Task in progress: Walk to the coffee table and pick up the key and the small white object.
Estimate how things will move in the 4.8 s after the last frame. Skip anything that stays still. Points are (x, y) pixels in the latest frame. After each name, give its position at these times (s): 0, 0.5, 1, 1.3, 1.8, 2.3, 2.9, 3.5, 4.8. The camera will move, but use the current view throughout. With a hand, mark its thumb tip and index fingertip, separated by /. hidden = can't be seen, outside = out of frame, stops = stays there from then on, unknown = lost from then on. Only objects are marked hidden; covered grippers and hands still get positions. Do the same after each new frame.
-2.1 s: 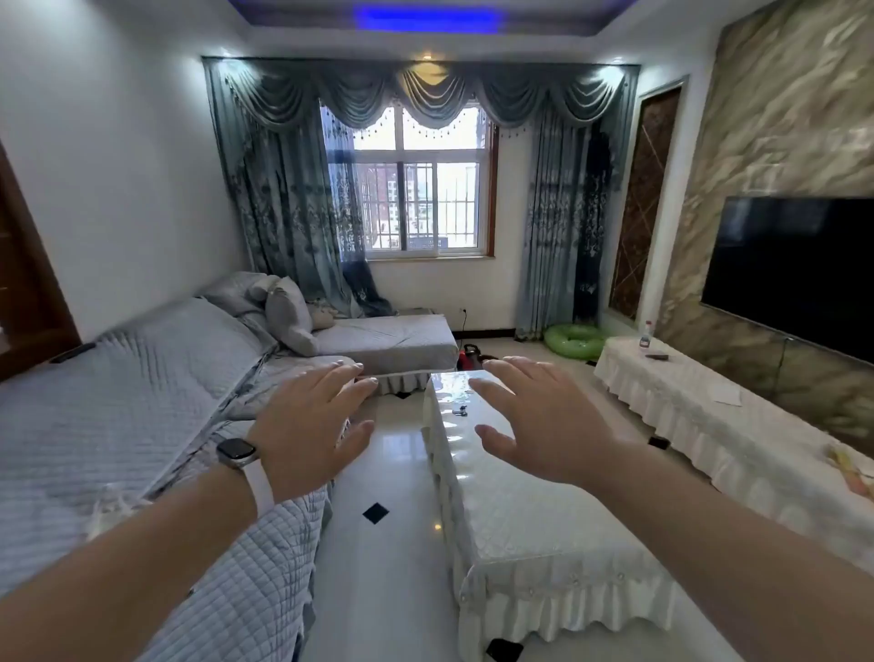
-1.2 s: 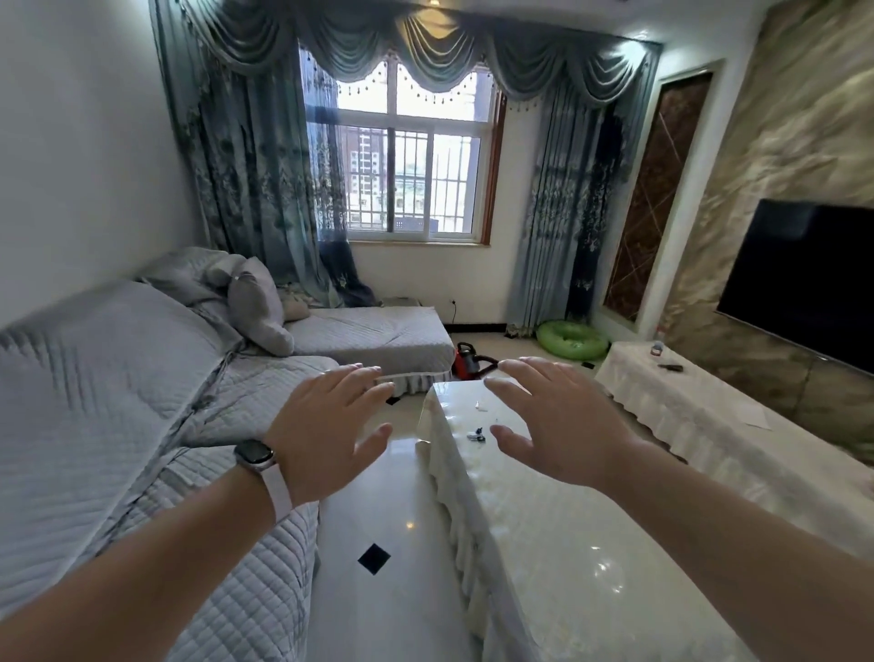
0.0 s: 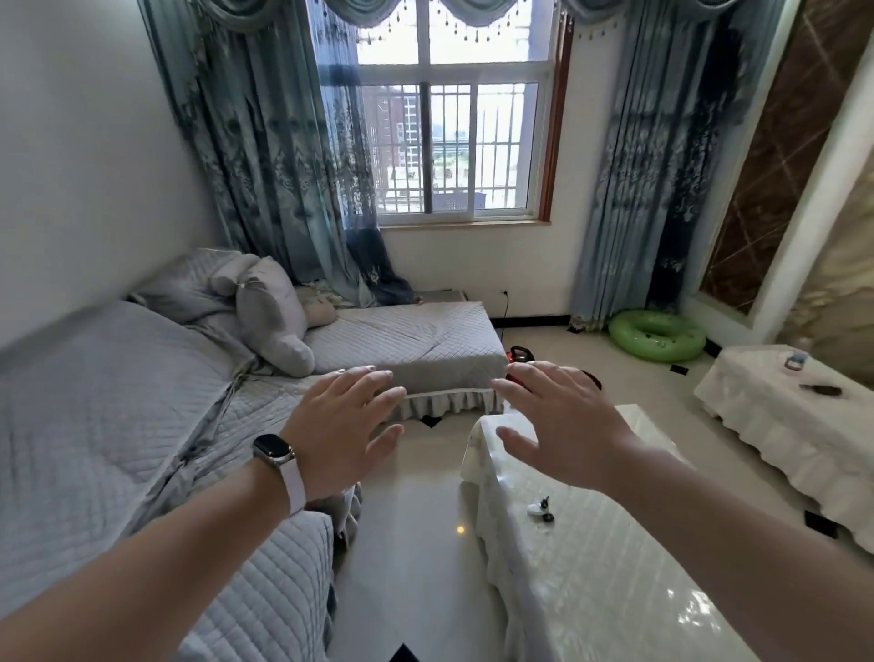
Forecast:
black-headed key with white oval fob: (541, 510) (541, 510) (541, 510) (541, 510) (541, 510) (541, 510) (541, 510) (541, 510) (563, 477)
small white tag with metal piece: (544, 457) (544, 457) (544, 457) (544, 457) (544, 457) (544, 457) (544, 457) (544, 457) (569, 427)
left hand: (396, 427)/(393, 398) (359, 319)/(365, 305) (384, 294)/(389, 287) (415, 274)/(419, 266) (484, 262)/(492, 254) (531, 280)/(544, 274) (550, 350)/(566, 352) (535, 448)/(547, 450) (569, 425)/(568, 424)
right hand: (502, 435)/(502, 388) (431, 329)/(438, 305) (437, 302)/(443, 282) (466, 289)/(471, 273) (514, 276)/(524, 263) (550, 294)/(566, 287) (549, 359)/(564, 367) (539, 484)/(551, 495) (557, 451)/(561, 451)

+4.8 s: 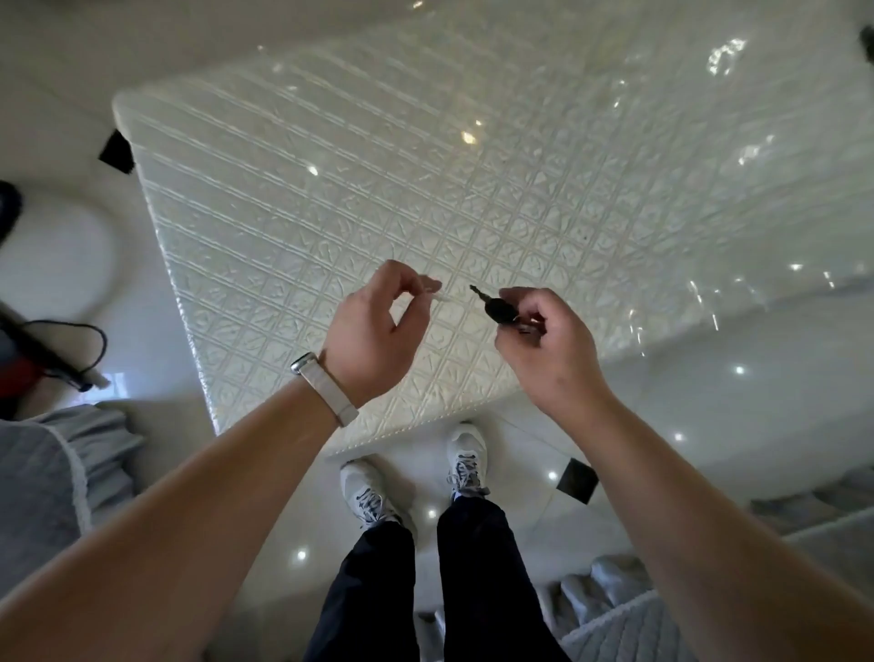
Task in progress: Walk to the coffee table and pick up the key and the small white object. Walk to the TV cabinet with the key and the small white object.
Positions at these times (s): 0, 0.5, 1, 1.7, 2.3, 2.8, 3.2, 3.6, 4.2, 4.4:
black-headed key with white oval fob: (509, 314) (681, 243) hidden hidden hidden hidden hidden hidden hidden hidden
left hand: (423, 291)/(419, 294) (457, 252)/(460, 271) unknown
right hand: (501, 331)/(507, 321) (743, 237)/(789, 213) unknown

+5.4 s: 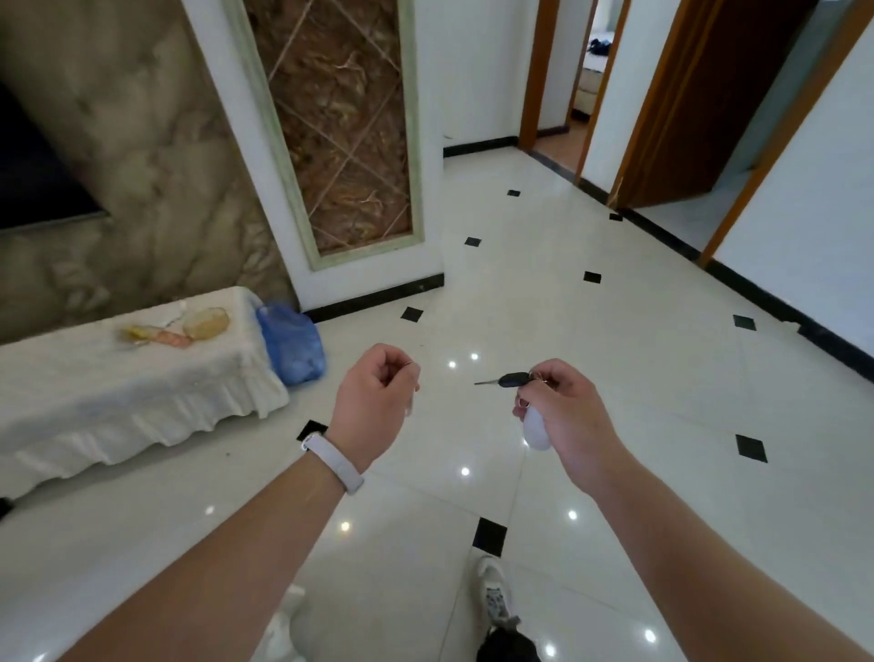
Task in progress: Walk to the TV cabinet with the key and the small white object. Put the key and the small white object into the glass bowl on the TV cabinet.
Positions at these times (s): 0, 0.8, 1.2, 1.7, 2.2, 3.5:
black-headed key with white oval fob: (526, 401) (401, 242) (301, 206) (214, 174) (167, 157) (201, 314)
small white tag with metal piece: (410, 404) (322, 267) (238, 235) hidden hidden (195, 327)
left hand: (408, 368)/(412, 372) (310, 249)/(313, 248) (225, 217)/(229, 218) (146, 191)/(151, 193) (108, 173)/(112, 169) (186, 324)/(189, 325)
right hand: (525, 394)/(525, 396) (398, 239)/(397, 235) (297, 203)/(292, 201) (210, 173)/(204, 168) (163, 160)/(158, 152) (201, 315)/(203, 313)

